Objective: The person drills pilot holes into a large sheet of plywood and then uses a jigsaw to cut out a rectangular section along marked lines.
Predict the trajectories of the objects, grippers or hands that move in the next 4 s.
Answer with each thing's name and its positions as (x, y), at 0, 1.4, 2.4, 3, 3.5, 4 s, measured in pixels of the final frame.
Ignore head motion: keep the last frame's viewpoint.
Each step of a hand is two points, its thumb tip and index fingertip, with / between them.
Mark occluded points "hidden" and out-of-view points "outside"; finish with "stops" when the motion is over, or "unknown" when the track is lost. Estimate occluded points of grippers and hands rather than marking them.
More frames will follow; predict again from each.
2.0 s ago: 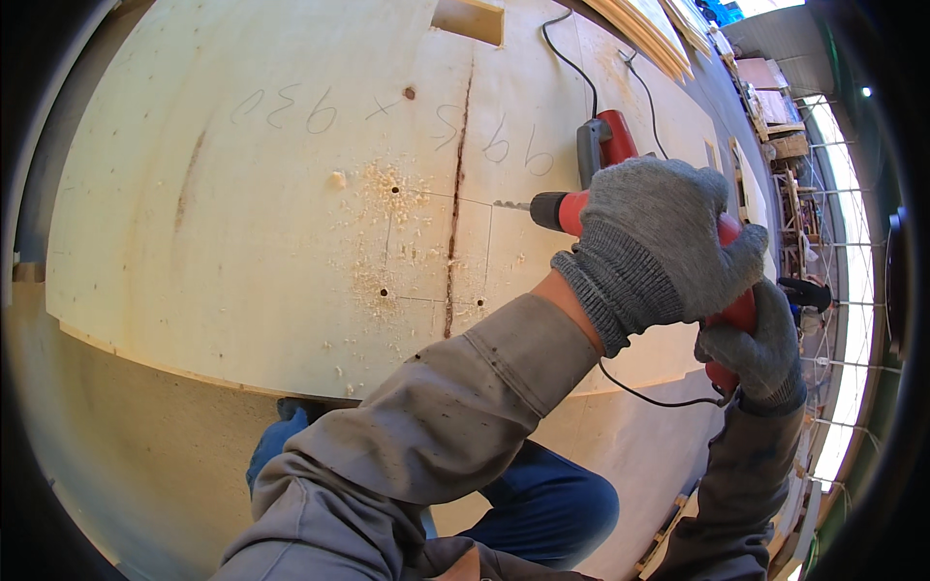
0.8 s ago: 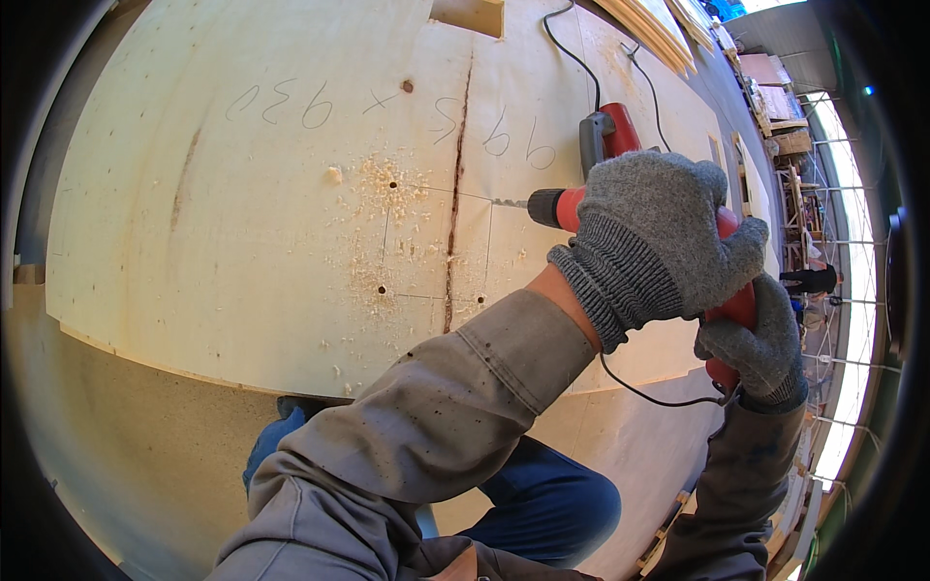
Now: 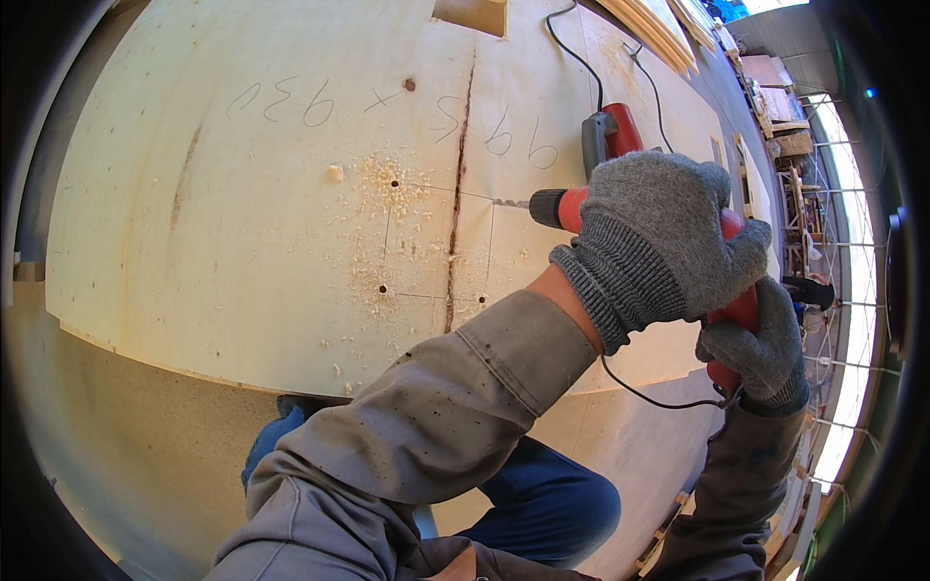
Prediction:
red corded electric drill: (657, 221) (636, 249) (631, 218) (647, 218) (638, 194) (642, 200)
left hand: (750, 244)/(705, 224) (655, 88)/(673, 64) (665, 51)/(674, 80) (717, 91)/(714, 118) (684, 59)/(679, 88) (696, 60)/(699, 86)
right hand: (712, 344)/(703, 282) (743, 369)/(740, 338) (742, 339)/(737, 318) (744, 319)/(739, 302) (696, 262)/(700, 253) (650, 246)/(659, 219)

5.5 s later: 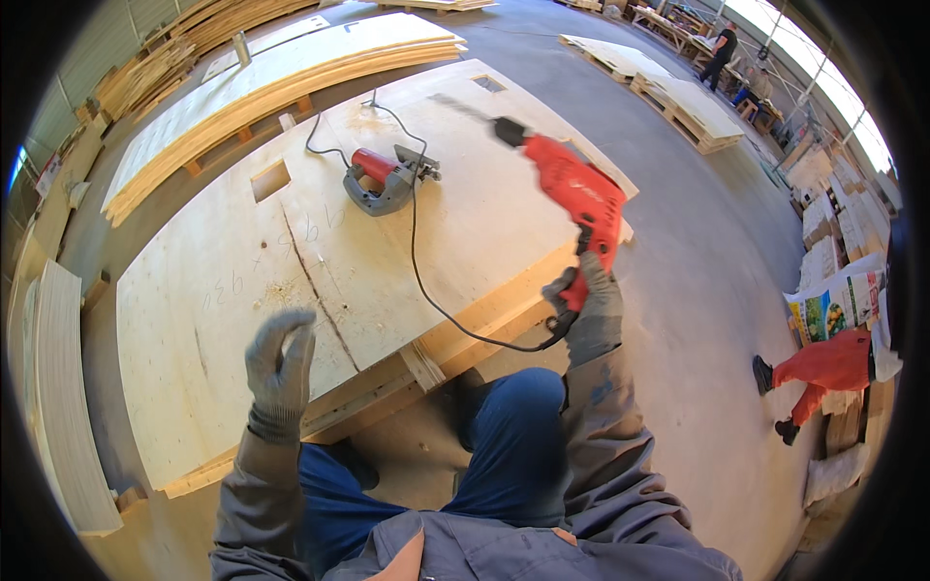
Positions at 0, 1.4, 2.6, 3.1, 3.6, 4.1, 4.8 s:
red corded electric drill: (578, 189) (582, 202) (557, 194) stops
left hand: (301, 334)/(305, 321) (419, 262)/(411, 261) (361, 325)/(352, 307) (367, 334)/(359, 315) (358, 336)/(353, 318) (359, 342)/(356, 330) (357, 342)/(355, 331)
right hand: (591, 254)/(580, 257) (593, 232)/(590, 245) (466, 203)/(473, 204) (508, 209)/(522, 211) (407, 212)/(409, 187) (344, 267)/(351, 244) (342, 258)/(339, 247)

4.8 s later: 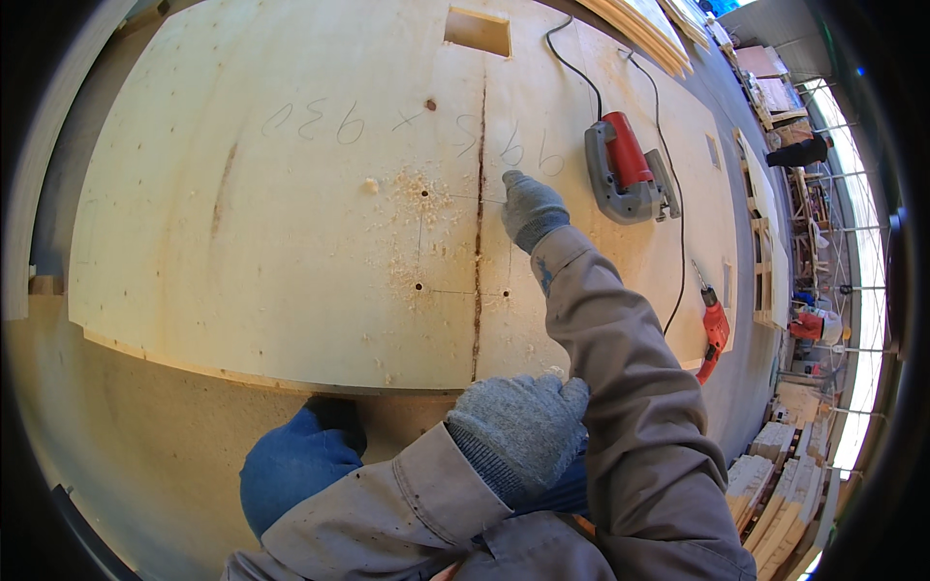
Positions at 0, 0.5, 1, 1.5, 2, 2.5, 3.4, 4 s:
left hand: (581, 433)/(565, 398) (578, 433)/(561, 402) (571, 434)/(552, 407) (565, 437)/(552, 407) (572, 442)/(558, 413) (571, 447)/(560, 418) (560, 453)/(548, 417) (550, 463)/(536, 424)
right hand: (508, 202)/(509, 183) (512, 203)/(506, 181) (512, 207)/(503, 180) (514, 189)/(503, 173) (500, 185)/(492, 177) (508, 195)/(504, 177) (514, 206)/(509, 194) (525, 227)/(523, 197)

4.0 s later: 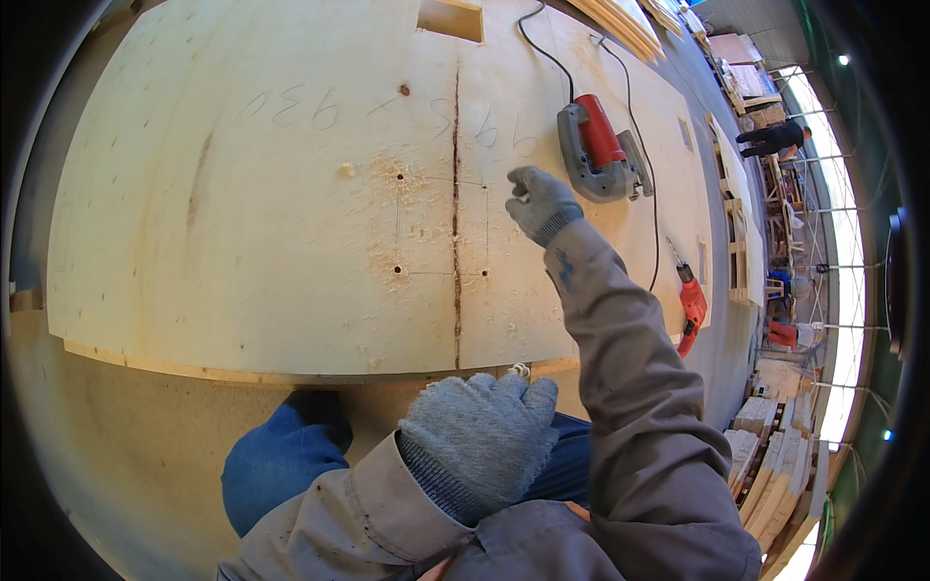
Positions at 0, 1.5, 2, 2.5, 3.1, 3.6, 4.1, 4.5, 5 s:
left hand: (545, 437)/(529, 399) (545, 430)/(526, 405) (555, 433)/(536, 407) (551, 430)/(539, 388) (539, 442)/(527, 384) (538, 444)/(534, 393) (527, 448)/(525, 395) (534, 435)/(527, 401) (533, 421)/(523, 384)
right hand: (505, 211)/(503, 182) (539, 328)/(531, 317) (588, 332)/(598, 296) (268, 257)/(278, 230) (233, 272)/(246, 232) (299, 295)/(324, 260) (477, 305)/(505, 277) (431, 325)/(449, 295) (589, 228)/(607, 202)

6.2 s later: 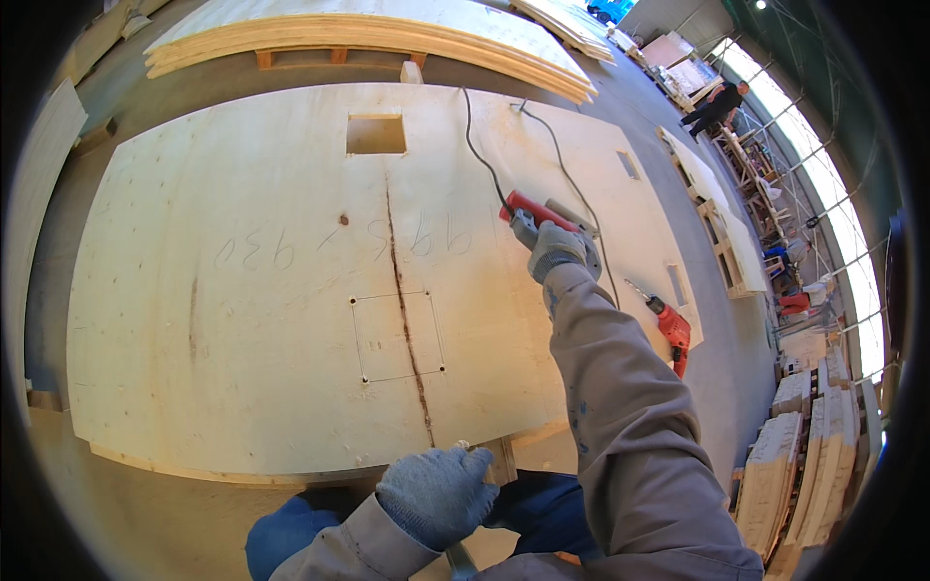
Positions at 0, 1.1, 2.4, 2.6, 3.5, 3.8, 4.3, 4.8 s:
red and grey jigsaw: (555, 229) (683, 493) outside (585, 559) (524, 495) (516, 477) (622, 454) (558, 353)
left hand: (489, 492)/(472, 473) (480, 541)/(470, 514) outside outside/(552, 561) (506, 505)/(499, 487) (488, 490)/(488, 477) (588, 520)/(589, 500) (518, 477)/(504, 459)
right hand: (542, 232)/(544, 233) (693, 541)/(720, 492) outside outside/(627, 563) (560, 549)/(553, 523) (549, 521)/(535, 496) (647, 495)/(660, 461) (612, 377)/(606, 338)

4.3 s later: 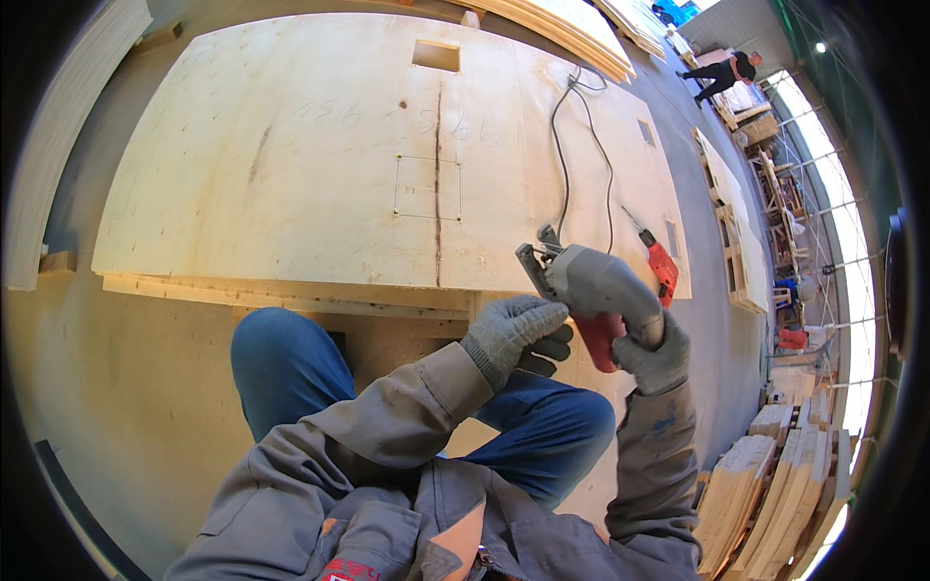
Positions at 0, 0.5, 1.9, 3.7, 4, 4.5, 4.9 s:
red and grey jigsaw: (593, 298) (547, 207) (498, 167) (479, 167) stops
left hand: (555, 310)/(559, 314) (501, 301)/(491, 294) (449, 280)/(445, 273) (531, 125)/(508, 138) (528, 123)/(502, 137) stops
right hand: (614, 343)/(627, 315) (587, 227)/(586, 199) (526, 177)/(526, 162) (531, 185)/(526, 168) (527, 182)/(521, 167) (523, 174)/(519, 163) (521, 167)/(519, 156)

